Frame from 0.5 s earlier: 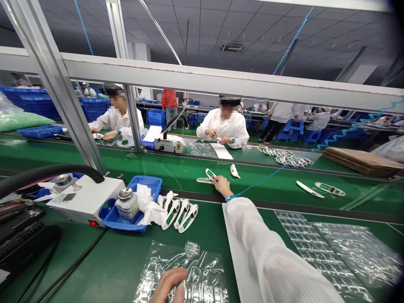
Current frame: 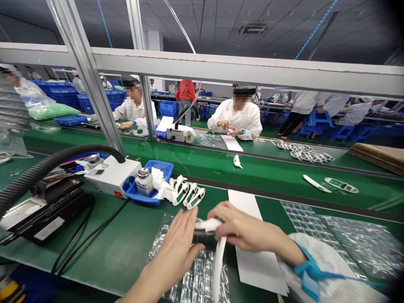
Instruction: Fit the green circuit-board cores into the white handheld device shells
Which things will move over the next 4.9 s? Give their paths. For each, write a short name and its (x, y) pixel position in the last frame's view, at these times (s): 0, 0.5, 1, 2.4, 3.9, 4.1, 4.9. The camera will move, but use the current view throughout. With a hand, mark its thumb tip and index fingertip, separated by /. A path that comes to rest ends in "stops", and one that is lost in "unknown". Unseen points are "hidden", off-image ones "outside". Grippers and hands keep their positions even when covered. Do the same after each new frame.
white device body with green circuit board: (206, 226) (202, 301) outside (95, 297) outside outside hidden
white front shell with buttons: (218, 265) outside outside (114, 295) outside outside outside
left hand: (201, 243)/(203, 219) outside/(210, 288) outside/(206, 296) (138, 276)/(140, 277) (145, 293)/(148, 282) (137, 299)/(142, 286) outside
right hand: (225, 235)/(218, 246) (222, 275)/(218, 289) (199, 293)/outside (165, 230)/(163, 236) (155, 268)/(163, 269) (146, 275)/(155, 273) outside

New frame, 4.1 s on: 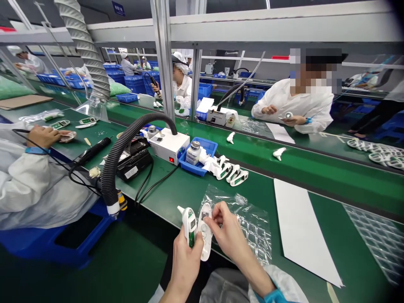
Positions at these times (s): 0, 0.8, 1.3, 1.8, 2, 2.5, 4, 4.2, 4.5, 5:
white device body with green circuit board: (190, 227) (95, 252) (96, 250) (118, 237) (122, 248) (136, 256) (273, 298) (279, 274) (291, 221) (295, 219)
white front shell with buttons: (205, 231) (111, 238) (111, 239) (147, 244) (157, 250) (174, 262) outside (286, 279) (295, 226) (299, 224)
left hand: (200, 231)/(200, 225) (88, 241)/(108, 237) (86, 242)/(109, 239) (110, 222)/(127, 227) (115, 236)/(132, 236) (130, 242)/(145, 234) unknown
right hand: (206, 218)/(214, 219) (113, 218)/(105, 239) (110, 222)/(107, 235) (150, 224)/(139, 244) (164, 232)/(148, 246) (182, 245)/(163, 255) (285, 284)/(258, 276) (295, 267)/(279, 258) (302, 252)/(296, 252) (318, 251)/(320, 261)

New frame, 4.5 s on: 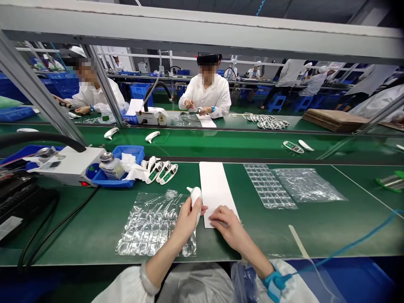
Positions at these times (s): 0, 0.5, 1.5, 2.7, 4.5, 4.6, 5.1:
white device body with green circuit board: (196, 200) (200, 197) (196, 226) (189, 226) (189, 136) stops
white front shell with buttons: (199, 203) (204, 199) (196, 230) (187, 228) hidden hidden hidden
white device body with green circuit board: (293, 147) (293, 147) (293, 147) (293, 147) (205, 156) (189, 175) (107, 267)
white front shell with buttons: (306, 146) (306, 146) (306, 146) (306, 146) (202, 148) (182, 166) (166, 230)
left hand: (202, 197)/(203, 203) (207, 195)/(208, 201) (189, 207)/(202, 226) (188, 211)/(196, 225) unknown
right hand: (212, 220)/(209, 222) (217, 214)/(218, 221) (201, 208)/(201, 215) (186, 212)/(183, 213) (214, 168)/(211, 163) (202, 190)/(196, 184) (190, 212)/(193, 216)

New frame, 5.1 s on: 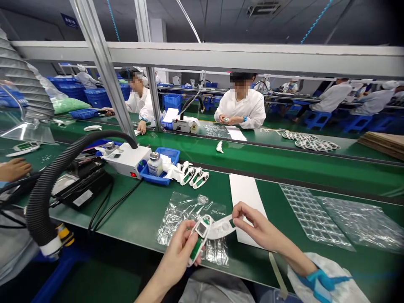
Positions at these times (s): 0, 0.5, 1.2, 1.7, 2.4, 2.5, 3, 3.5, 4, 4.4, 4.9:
white device body with green circuit board: (198, 239) (184, 257) (182, 259) (170, 251) (164, 246) (163, 247) (157, 249) (125, 211) (152, 211) (160, 213) (161, 213)
white front shell with buttons: (222, 227) (200, 280) (195, 279) (184, 263) (171, 250) (171, 251) (170, 257) (136, 210) (163, 211) (169, 217) (172, 218)
left hand: (199, 233)/(200, 231) (210, 271)/(200, 260) (204, 267)/(201, 251) (194, 260)/(191, 255) (184, 253)/(184, 244) (184, 253)/(183, 244) (183, 255)/(179, 254) (160, 211)/(160, 207) (176, 212)/(175, 210) (175, 219)/(173, 214) (174, 221)/(171, 217)
right hand: (233, 219)/(235, 224) (215, 245)/(214, 258) (194, 259)/(195, 266) (197, 227)/(200, 237) (176, 250)/(178, 255) (176, 250)/(178, 255) (203, 205)/(203, 209) (205, 215)/(205, 218) (205, 224)/(202, 230) (204, 232)/(202, 237) (220, 250)/(212, 245)

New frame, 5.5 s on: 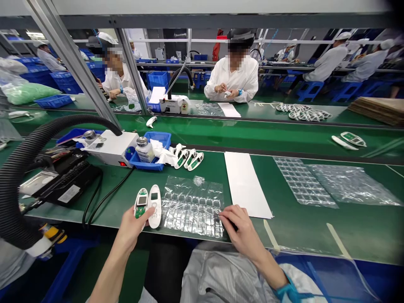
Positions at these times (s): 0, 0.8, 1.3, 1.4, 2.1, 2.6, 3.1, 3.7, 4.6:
white device body with green circuit board: (141, 205) (190, 206) (193, 216) (193, 216) (183, 222) (91, 278) (58, 284) (59, 287) (94, 285)
white front shell with buttons: (155, 206) (203, 210) (207, 222) (208, 222) (198, 229) (121, 251) (69, 266) (74, 272) (129, 284)
left hand: (157, 206)/(153, 205) (205, 210)/(200, 207) (210, 221)/(203, 218) (210, 221)/(203, 219) (199, 227)/(194, 226) (73, 269)/(106, 256) (36, 280)/(69, 267) (41, 279)/(72, 267) (82, 273)/(106, 256)
right hand: (223, 216)/(219, 217) (226, 200)/(225, 205) (212, 204)/(213, 211) (212, 204)/(213, 211) (199, 214)/(208, 215) (112, 246)/(116, 247) (62, 254)/(71, 267) (71, 258)/(74, 273) (136, 269)/(124, 284)

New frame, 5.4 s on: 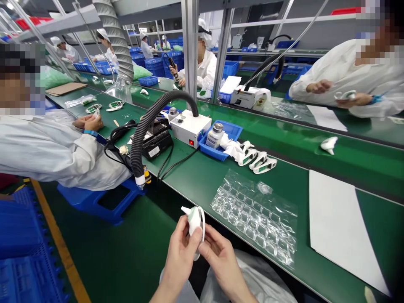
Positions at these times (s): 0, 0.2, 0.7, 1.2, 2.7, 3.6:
white device body with green circuit board: (194, 226) (199, 225) (255, 267) (322, 266) (344, 259) (334, 250)
white front shell with buttons: (202, 229) (205, 227) (264, 273) (330, 275) (345, 264) (337, 256)
left hand: (201, 225)/(200, 219) (205, 227)/(204, 217) (259, 270)/(255, 254) (340, 266)/(331, 271) (337, 232)/(348, 262) (353, 247)/(343, 252)
right hand: (198, 243)/(197, 222) (201, 245)/(199, 225) (271, 256)/(251, 238) (366, 273)/(341, 259) (364, 250)/(362, 259) (362, 246)/(354, 249)

